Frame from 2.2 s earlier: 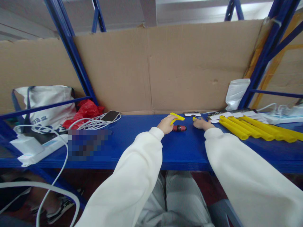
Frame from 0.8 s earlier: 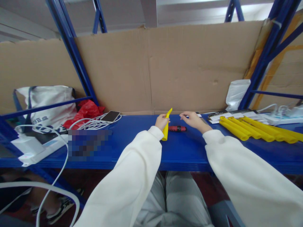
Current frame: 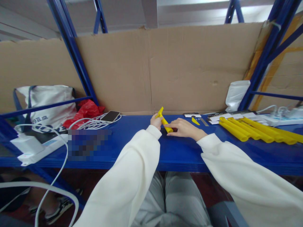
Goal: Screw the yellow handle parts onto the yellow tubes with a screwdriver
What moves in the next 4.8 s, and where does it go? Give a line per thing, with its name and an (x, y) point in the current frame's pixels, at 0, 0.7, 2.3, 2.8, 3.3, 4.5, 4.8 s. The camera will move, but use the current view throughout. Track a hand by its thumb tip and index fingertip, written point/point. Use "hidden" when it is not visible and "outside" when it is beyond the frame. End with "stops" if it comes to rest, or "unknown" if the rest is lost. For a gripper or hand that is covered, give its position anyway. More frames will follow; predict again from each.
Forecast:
yellow scraper handle: (164, 121) (180, 114) (182, 118) stops
yellow scraper with blade: (233, 129) (233, 129) (233, 129) (233, 129) (235, 132) (214, 119) (193, 110)
black and white packaging card: (217, 119) (217, 119) (217, 119) (215, 119) (214, 119) (209, 107) (188, 103)
left hand: (163, 118)/(160, 111) (168, 121)/(170, 115) (167, 122)/(171, 121) (167, 121)/(172, 120) (167, 121)/(172, 120) (168, 121)/(172, 118) (172, 117)/(170, 107)
right hand: (167, 134)/(164, 128) (181, 117)/(181, 113) (184, 123)/(185, 123) (206, 117)/(210, 116) (217, 122)/(218, 119) (211, 108)/(211, 105) (192, 110)/(187, 106)

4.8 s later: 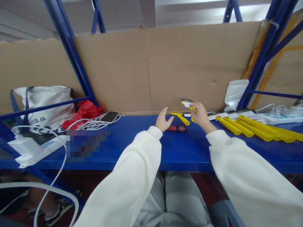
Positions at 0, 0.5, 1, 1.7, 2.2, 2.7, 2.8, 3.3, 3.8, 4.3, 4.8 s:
yellow scraper with blade: (193, 110) (186, 123) (179, 124) (168, 114) (166, 117) (163, 121) (163, 122) (161, 125) (161, 127) stops
red and black screwdriver: (175, 129) (175, 129) (175, 129) (175, 129) (175, 129) (175, 129) (175, 129) (175, 129) (173, 128) (177, 119) (186, 110)
black and white packaging card: (187, 103) (176, 108) (171, 110) (171, 112) (188, 108) (191, 113) stops
left hand: (172, 117)/(170, 107) (176, 114)/(177, 111) (168, 110)/(171, 108) (153, 110)/(156, 107) unknown
right hand: (191, 109)/(186, 105) (179, 115)/(174, 110) (179, 110)/(180, 107) (180, 111)/(184, 114) (196, 108)/(198, 108) (194, 109)/(195, 110) (193, 107)/(194, 109) (193, 109)/(193, 108) (177, 133)/(178, 129) (179, 112)/(184, 116) (192, 100)/(195, 106)

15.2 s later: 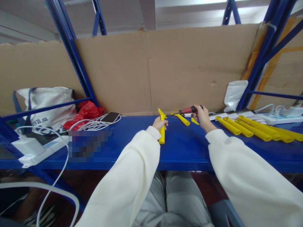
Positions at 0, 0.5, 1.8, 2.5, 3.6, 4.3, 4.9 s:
red and black screwdriver: (187, 110) (187, 110) (188, 111) (187, 111) (187, 111) (188, 110) (180, 117)
right hand: (192, 102)/(197, 107) (193, 101)/(197, 107) (192, 103)/(197, 107) (191, 103)/(196, 108) (191, 103)/(197, 108) (195, 102)/(199, 106) (182, 112)/(186, 114)

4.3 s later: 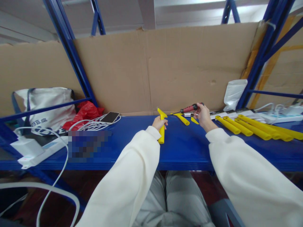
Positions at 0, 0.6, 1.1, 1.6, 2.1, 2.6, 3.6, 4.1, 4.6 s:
yellow scraper with blade: (162, 127) (163, 127) (167, 128) stops
red and black screwdriver: (188, 109) (180, 116) (179, 126) stops
left hand: (167, 121)/(167, 118) (169, 120)/(167, 117) (175, 122)/(174, 120) (178, 124)/(178, 122) (173, 125)/(174, 122) (173, 125)/(175, 121) (177, 122)/(176, 120) stops
right hand: (194, 102)/(199, 106) (182, 112)/(186, 114) (177, 120)/(179, 118) (177, 117)/(179, 118) (189, 114)/(188, 115) (196, 119)/(197, 117) (183, 112)/(181, 115) (181, 113)/(176, 113) (181, 113)/(177, 115)

